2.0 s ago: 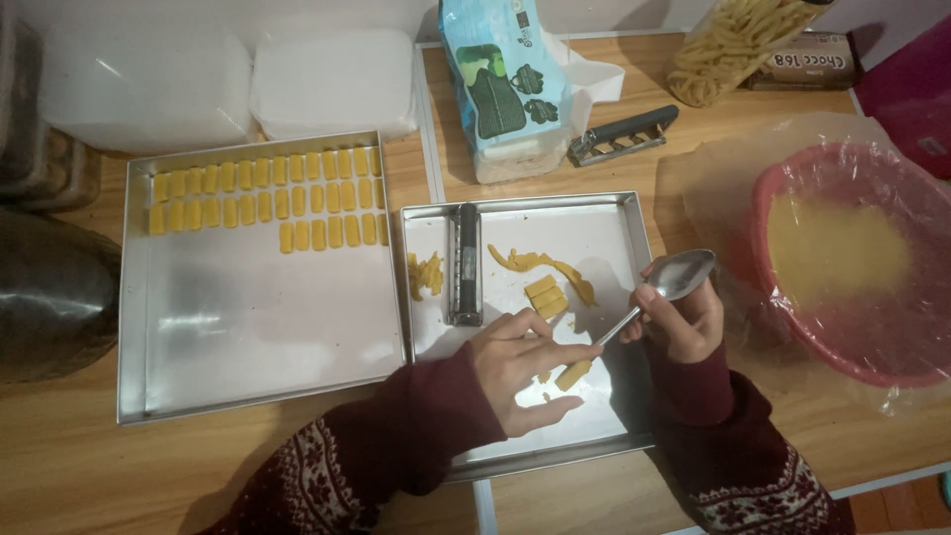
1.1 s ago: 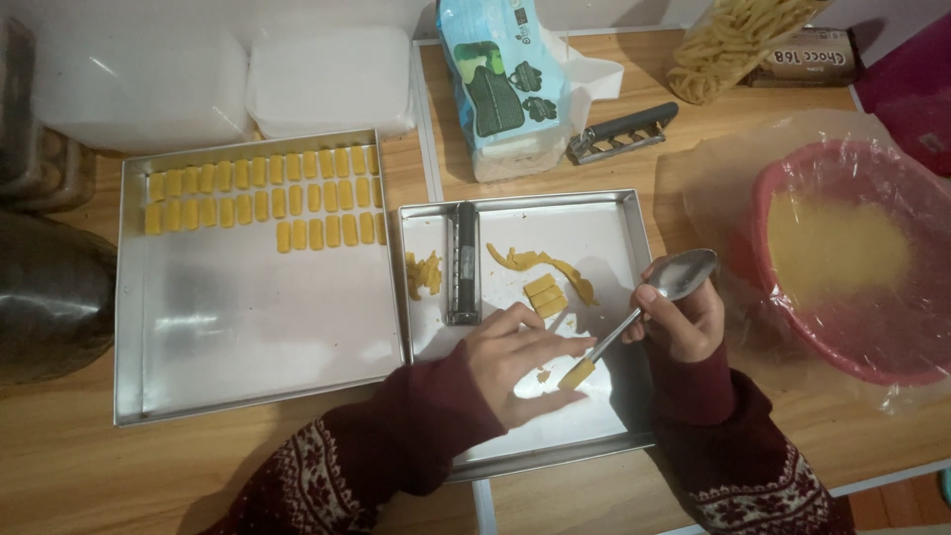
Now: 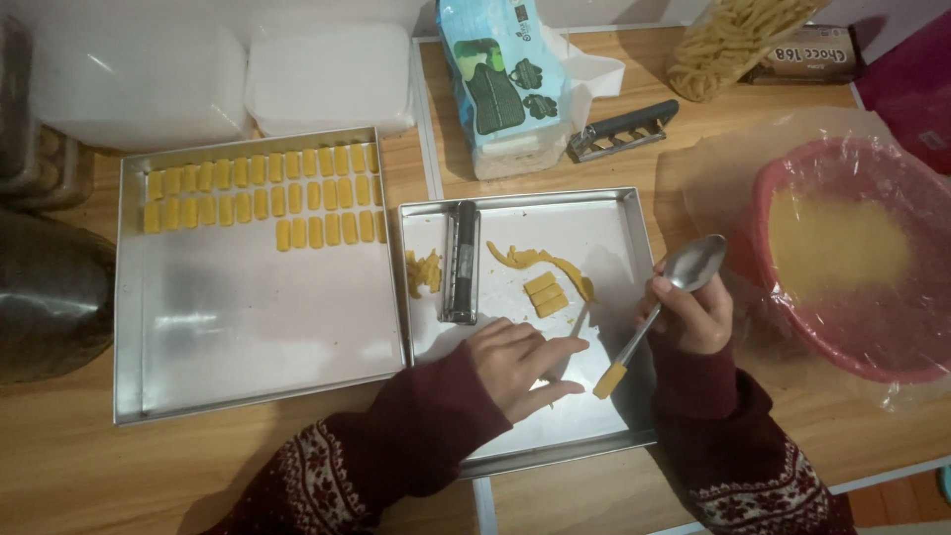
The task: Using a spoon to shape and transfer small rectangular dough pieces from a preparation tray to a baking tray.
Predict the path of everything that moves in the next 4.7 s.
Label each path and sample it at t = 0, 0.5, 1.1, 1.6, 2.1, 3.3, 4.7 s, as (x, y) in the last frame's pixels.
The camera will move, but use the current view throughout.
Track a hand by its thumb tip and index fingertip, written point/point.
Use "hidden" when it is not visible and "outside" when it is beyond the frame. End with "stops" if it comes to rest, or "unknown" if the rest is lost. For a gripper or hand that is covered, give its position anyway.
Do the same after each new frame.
metal spoon: (660, 306) (601, 339) (594, 342) (630, 295) (627, 295) (624, 300) (654, 290)
small rectangular yellow dough piece: (609, 380) (588, 430) (583, 430) (572, 355) (548, 332) (543, 338) (567, 319)
left hand: (580, 385)/(580, 348) (576, 461)/(608, 415) (577, 456)/(598, 409) (587, 401)/(579, 320) (562, 342)/(554, 319) (564, 342)/(561, 321) (558, 343)/(550, 306)
right hand: (658, 281)/(660, 270) (594, 322)/(585, 309) (588, 325)/(575, 304) (637, 277)/(635, 267) (641, 285)/(639, 275) (639, 290)/(637, 271) (677, 266)/(674, 262)

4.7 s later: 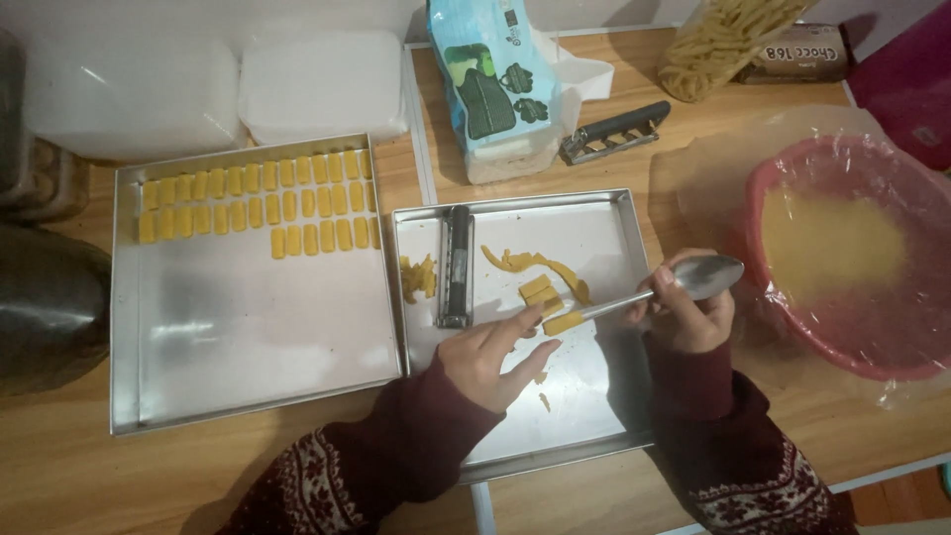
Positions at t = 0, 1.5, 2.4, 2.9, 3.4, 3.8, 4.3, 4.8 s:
metal spoon: (648, 293) (638, 301) (620, 307) (617, 308) stops
small rectangular yellow dough piece: (562, 322) (557, 340) (542, 345) stops
left hand: (552, 347)/(544, 310) (561, 352)/(549, 330) (560, 349)/(550, 334) (560, 350)/(551, 327) (542, 338)/(540, 306) (563, 354)/(544, 325) (558, 349)/(547, 335) (561, 351)/(551, 330)
right hand: (670, 268)/(667, 264) (647, 282)/(650, 279) (638, 296)/(633, 280) (633, 298)/(627, 278) (631, 307)/(626, 283) (636, 301)/(631, 278) (629, 303)/(624, 282) (626, 302)/(622, 282)

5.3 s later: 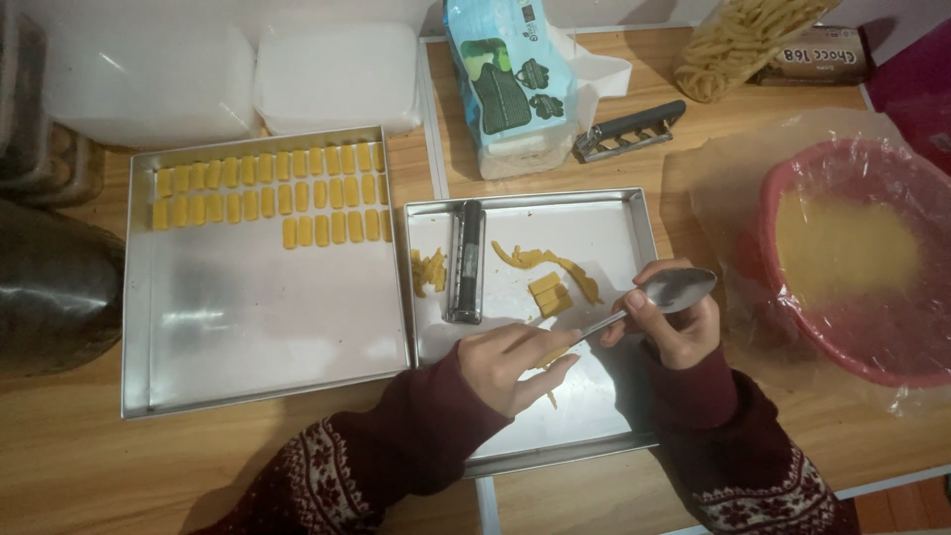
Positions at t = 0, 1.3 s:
small rectangular yellow dough piece: (551, 355) (563, 334)
left hand: (574, 354)/(578, 341) (569, 345)/(563, 317)
right hand: (641, 299)/(635, 278) (660, 291)/(655, 279)

